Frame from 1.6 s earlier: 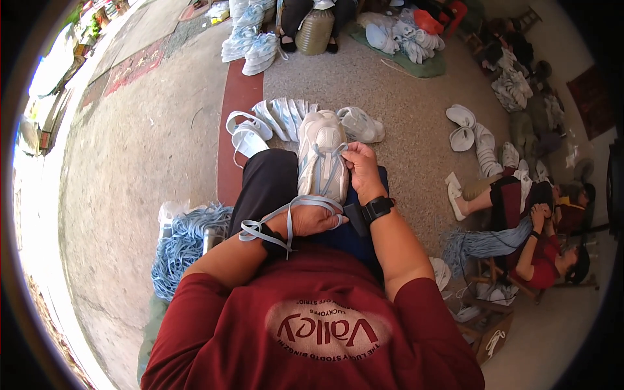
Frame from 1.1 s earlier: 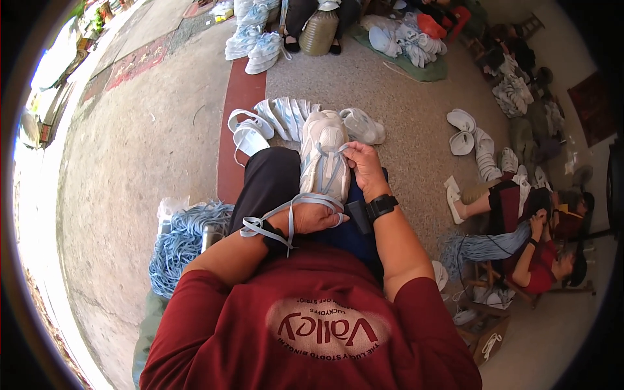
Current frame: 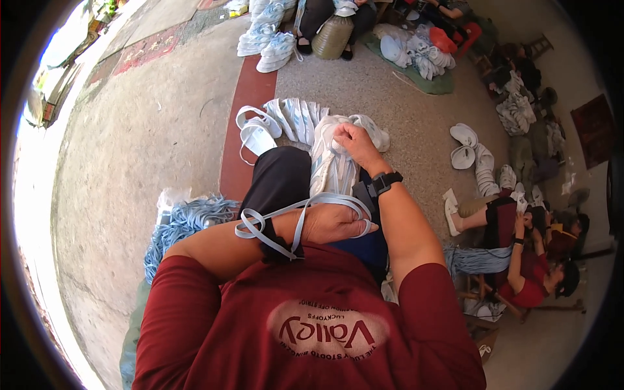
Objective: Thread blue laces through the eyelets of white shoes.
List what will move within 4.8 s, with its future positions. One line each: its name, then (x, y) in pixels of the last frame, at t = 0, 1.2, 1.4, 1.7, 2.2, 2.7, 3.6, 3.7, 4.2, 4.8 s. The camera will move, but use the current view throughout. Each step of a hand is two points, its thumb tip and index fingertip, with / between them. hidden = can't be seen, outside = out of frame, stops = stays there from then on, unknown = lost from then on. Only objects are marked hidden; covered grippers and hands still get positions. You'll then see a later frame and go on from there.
light blue shoelace: (322, 195) (343, 164) (334, 159) (334, 160) (337, 159) (335, 156) (336, 156) (340, 159) (337, 157) (335, 155)
left hand: (369, 235)/(364, 237) (214, 180)/(225, 201) (170, 192)/(177, 204) (208, 193)/(202, 198) (285, 162)/(287, 162) (147, 231)/(148, 231) (224, 203)/(224, 209) (273, 205)/(272, 207) (320, 164)/(317, 162) (323, 157)/(319, 158)
right hand: (335, 139)/(335, 139) (428, 204)/(425, 216) (422, 241)/(419, 248) (403, 227)/(408, 224) (378, 184)/(377, 185) (447, 283)/(447, 288) (413, 273)/(415, 275) (396, 250)/(398, 253) (356, 158)/(359, 163) (347, 160)/(353, 162)

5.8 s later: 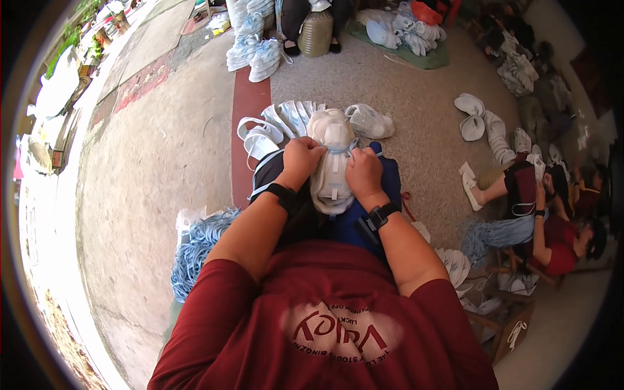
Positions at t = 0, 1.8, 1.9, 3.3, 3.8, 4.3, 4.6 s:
light blue shoelace: (336, 149) (346, 157) (347, 157) (332, 156) stops
left hand: (323, 148)/(318, 151) (336, 162)/(331, 158) (331, 162)/(328, 159) (287, 150)/(284, 148) (322, 138)/(323, 142) (316, 145)/(316, 150) (320, 154)/(315, 158)
right hand: (352, 159)/(353, 158) (348, 188)/(341, 187) (349, 187)/(342, 186) (371, 163)/(375, 169) (350, 152)/(353, 149) (349, 155)/(356, 162) (347, 160)/(357, 166)

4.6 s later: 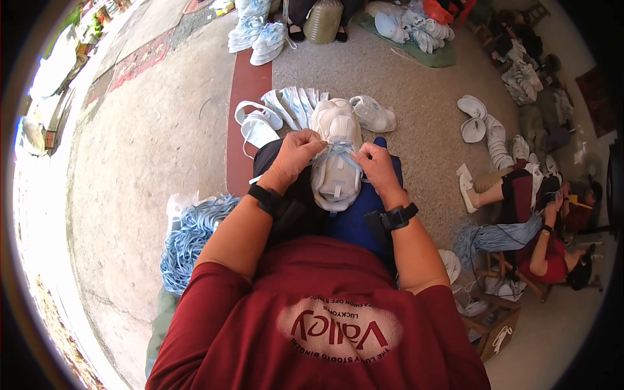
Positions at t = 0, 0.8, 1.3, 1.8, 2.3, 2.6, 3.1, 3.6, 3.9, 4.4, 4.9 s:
left hand: (322, 147)/(317, 151) (325, 133)/(322, 148) (328, 158)/(317, 148) (281, 170)/(275, 176) (318, 209)/(309, 206) (311, 203)/(304, 200) (320, 185)/(312, 181) (324, 172)/(318, 159) (326, 164)/(317, 153) (327, 162)/(310, 163) (293, 173)/(285, 177)
right hand: (350, 155)/(359, 161) (349, 167)/(360, 155) (436, 171)/(438, 184) (426, 190)/(428, 198) (359, 156)/(361, 150) (349, 149)/(351, 146) (358, 147)/(360, 147) (352, 151)/(351, 145) (358, 137)/(359, 138) (354, 152)/(355, 147) (339, 155)/(353, 145)

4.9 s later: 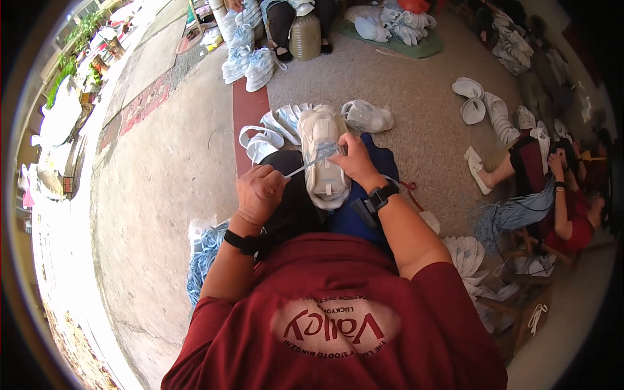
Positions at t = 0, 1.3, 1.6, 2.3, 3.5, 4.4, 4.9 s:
light blue shoelace: (326, 153) (328, 148) (330, 149) (326, 151) (346, 142) (326, 148) (328, 148)
left hand: (285, 178)/(278, 183) (175, 285)/(175, 286) (212, 247)/(211, 252) (303, 156)/(300, 161) (335, 158)/(334, 158) (315, 151)/(313, 155) (319, 153)/(315, 156)
right hand: (330, 157)/(341, 145) (471, 289)/(468, 291) (440, 249)/(442, 252) (344, 151)/(352, 154) (340, 156)/(342, 158) (327, 165)/(324, 155) (331, 164)/(326, 152)

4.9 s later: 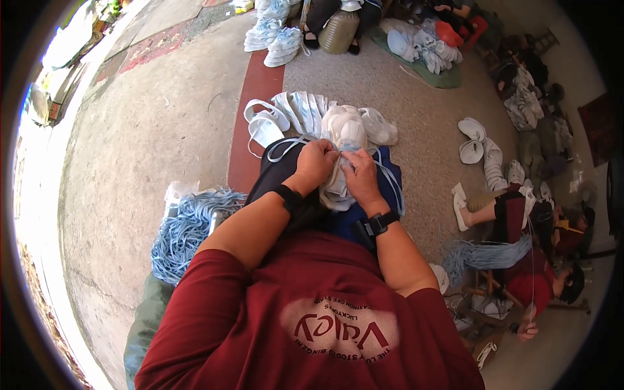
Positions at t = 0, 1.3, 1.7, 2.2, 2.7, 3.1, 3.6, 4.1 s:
light blue shoelace: (346, 149) (363, 162) (344, 156) (344, 154) (347, 153) stops
left hand: (335, 151)/(329, 153) (350, 164)/(346, 161) (216, 156)/(217, 156) (276, 152)/(275, 147) (341, 142)/(340, 142) (330, 145)/(318, 149) (273, 145)/(266, 151) (267, 162)/(263, 161)
right hand: (344, 166)/(343, 153) (383, 180)/(380, 187) (462, 240)/(461, 246) (400, 186)/(403, 180) (367, 150)/(362, 154) (363, 158)/(364, 169) (408, 192)/(412, 188) (411, 204)/(413, 208)

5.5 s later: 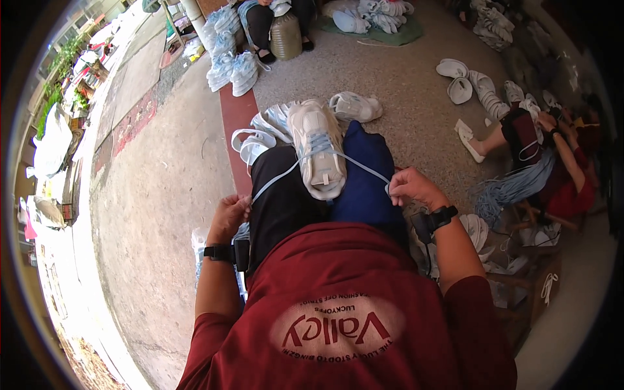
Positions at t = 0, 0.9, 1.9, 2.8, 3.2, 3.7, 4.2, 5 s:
left hand: (248, 200)/(248, 207) (304, 167)/(303, 172) (302, 169)/(300, 173) (326, 158)/(323, 157) (325, 153)/(323, 152) (295, 162)/(295, 168) (310, 150)/(309, 154) (316, 160)/(312, 159)
right hand: (394, 191)/(397, 193) (366, 150)/(371, 148) (336, 145)/(341, 149) (331, 157)/(336, 155) (335, 154)/(337, 153) (319, 161)/(320, 156) (325, 160)/(320, 148) (320, 155)/(317, 151)

